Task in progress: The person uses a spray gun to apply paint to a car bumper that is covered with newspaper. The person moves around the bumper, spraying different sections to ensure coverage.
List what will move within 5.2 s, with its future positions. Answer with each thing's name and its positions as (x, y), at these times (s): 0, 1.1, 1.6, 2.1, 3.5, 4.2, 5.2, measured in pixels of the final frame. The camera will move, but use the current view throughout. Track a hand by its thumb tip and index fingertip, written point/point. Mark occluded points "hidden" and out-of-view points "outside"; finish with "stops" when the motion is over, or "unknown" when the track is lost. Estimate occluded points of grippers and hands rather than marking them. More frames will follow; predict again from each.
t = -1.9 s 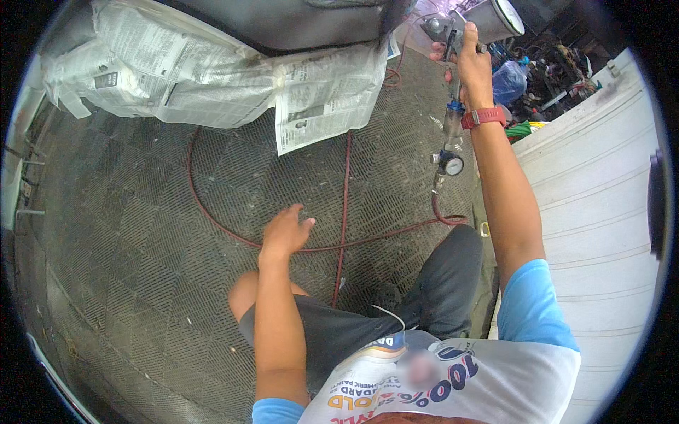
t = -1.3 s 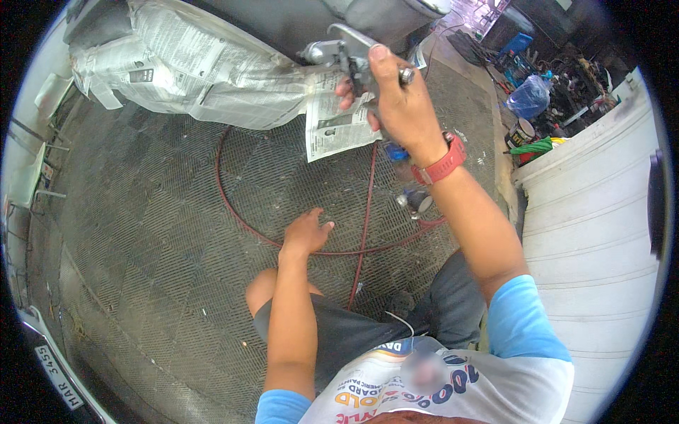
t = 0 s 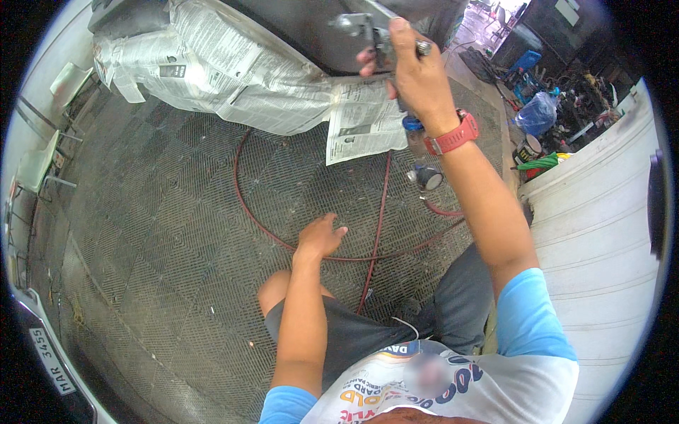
metal spray gun with paint cup: (382, 34) (347, 23) (344, 7) outside outside (481, 28) (467, 73)
red air hose: (433, 240) (413, 241) (417, 247) (422, 250) (448, 245) (440, 243) (413, 253)
right hand: (397, 20)/(370, 25) (363, 18)/(331, 34) outside/(327, 12) outside outside (496, 23)/(466, 25) (486, 64)/(454, 66)

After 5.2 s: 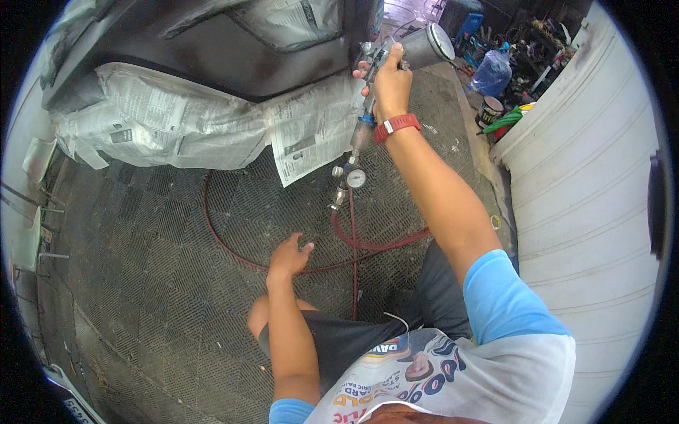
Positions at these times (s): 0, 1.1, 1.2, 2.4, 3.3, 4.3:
metal spray gun with paint cup: (383, 57) (389, 65) (395, 66) (275, 123) outside outside
red air hose: (376, 250) (382, 249) (383, 249) (353, 247) (132, 322) hidden
left hand: (310, 245)/(297, 234) (315, 241)/(303, 231) (316, 241)/(303, 230) (309, 249)/(301, 237) outside outside
right hand: (399, 43)/(369, 55) (399, 56)/(377, 72) (402, 56)/(379, 73) (286, 131)/(273, 122) outside/(231, 6) outside

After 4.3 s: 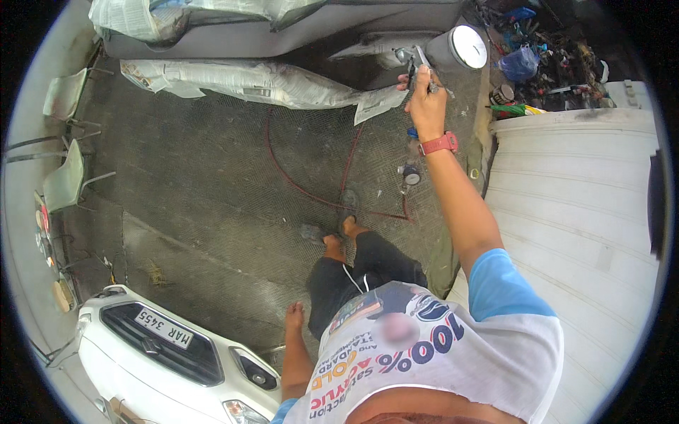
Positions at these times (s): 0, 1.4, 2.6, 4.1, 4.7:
metal spray gun with paint cup: (418, 63) (320, 62) (493, 44) (500, 28) (515, 27)
red air hose: (371, 212) (289, 201) (375, 178) (453, 172) (466, 179)
left hand: (298, 301)/(298, 301) (233, 253)/(233, 250) (260, 240)/(258, 238) (276, 239)/(271, 236) (264, 229)/(260, 225)
right hand: (416, 66)/(402, 72) (328, 58)/(317, 69) (493, 43)/(476, 49) (510, 25)/(492, 31) (526, 22)/(508, 27)

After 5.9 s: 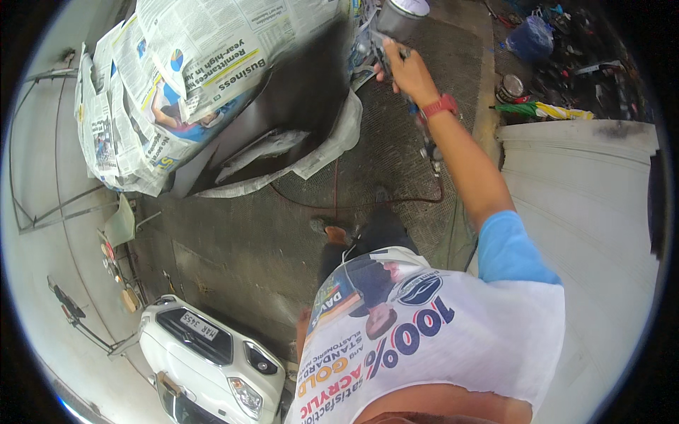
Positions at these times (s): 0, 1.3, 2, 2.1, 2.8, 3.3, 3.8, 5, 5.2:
metal spray gun with paint cup: (382, 45) (361, 125) (389, 75) (379, 95) (382, 213) (395, 235) (404, 268) (456, 126) (449, 107)
red air hose: (387, 201) (363, 205) (400, 199) (338, 212) (329, 230) (272, 259) (283, 272) (341, 205) (383, 204)
left hand: (315, 309)/(310, 304) (308, 291)/(304, 287) (322, 299)/(318, 294) (324, 296)/(320, 291) (317, 271)/(313, 264) (337, 271)/(321, 245) (348, 341)/(333, 334) (528, 129)/(529, 92) (431, 172)/(423, 162)
right hand: (383, 42)/(375, 49) (362, 134)/(350, 119) (382, 86)/(379, 86) (375, 110)/(371, 104) (380, 234)/(377, 213) (390, 254)/(388, 228) (399, 284)/(398, 264) (461, 140)/(447, 117) (452, 122)/(435, 100)

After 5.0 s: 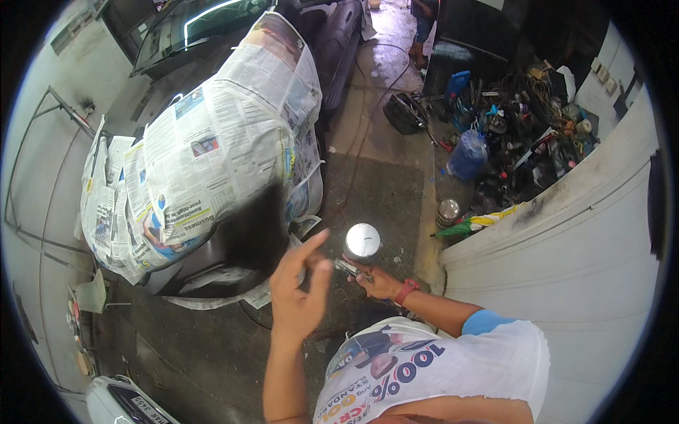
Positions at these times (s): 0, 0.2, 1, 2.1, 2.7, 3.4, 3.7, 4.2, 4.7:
metal spray gun with paint cup: (353, 264) (341, 251) (282, 259) (288, 194) (290, 190) (274, 264) (302, 221) (299, 247) (307, 223)
red air hose: (258, 321) (284, 322) (293, 322) (351, 297) (359, 297) (317, 308) (337, 299) (332, 300) (340, 298)
left hand: (330, 266)/(327, 241) (333, 301)/(329, 295) (329, 288)/(330, 284) (328, 376)/(327, 378) (326, 379)/(323, 381) (346, 392)/(345, 394) (347, 391)/(343, 392) (350, 396)/(348, 398) (356, 394)/(352, 396)
right hand: (356, 275)/(347, 258) (341, 263)/(331, 246) (284, 267)/(274, 261) (284, 194)/(287, 206) (285, 183)/(289, 198) (277, 269)/(269, 261) (304, 229)/(297, 221) (299, 254)/(295, 250) (307, 229)/(308, 232)

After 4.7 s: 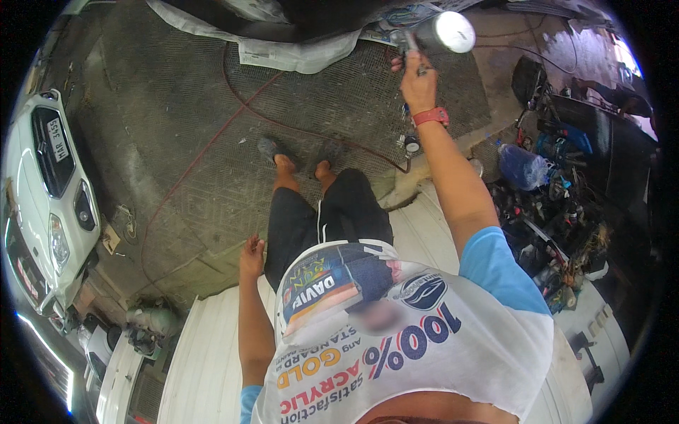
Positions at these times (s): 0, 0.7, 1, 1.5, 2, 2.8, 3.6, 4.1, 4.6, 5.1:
metal spray gun with paint cup: (412, 45) (350, 52) (410, 46) (333, 60) (388, 58) (353, 83) (365, 79) (456, 30) (435, 2) outside
red air hose: (352, 145) (336, 137) (345, 140) (330, 132) (335, 131) (314, 122) (327, 121) (355, 117) (323, 167) (288, 164)
left hand: (261, 240)/(254, 235) (261, 240)/(255, 234) (265, 243)/(259, 237) (262, 239)/(256, 233) (294, 250)/(286, 243) (309, 248)/(299, 233) (306, 245)/(297, 231) (282, 229)/(273, 223) (260, 212)/(254, 209) (236, 220)/(232, 214)
right hand: (408, 50)/(398, 50) (346, 62)/(346, 50) (403, 49)/(398, 55) (331, 70)/(330, 55) (382, 63)/(375, 68) (344, 90)/(348, 84) (354, 85)/(361, 81) (452, 35)/(448, 26) (455, 1)/(416, 1) outside

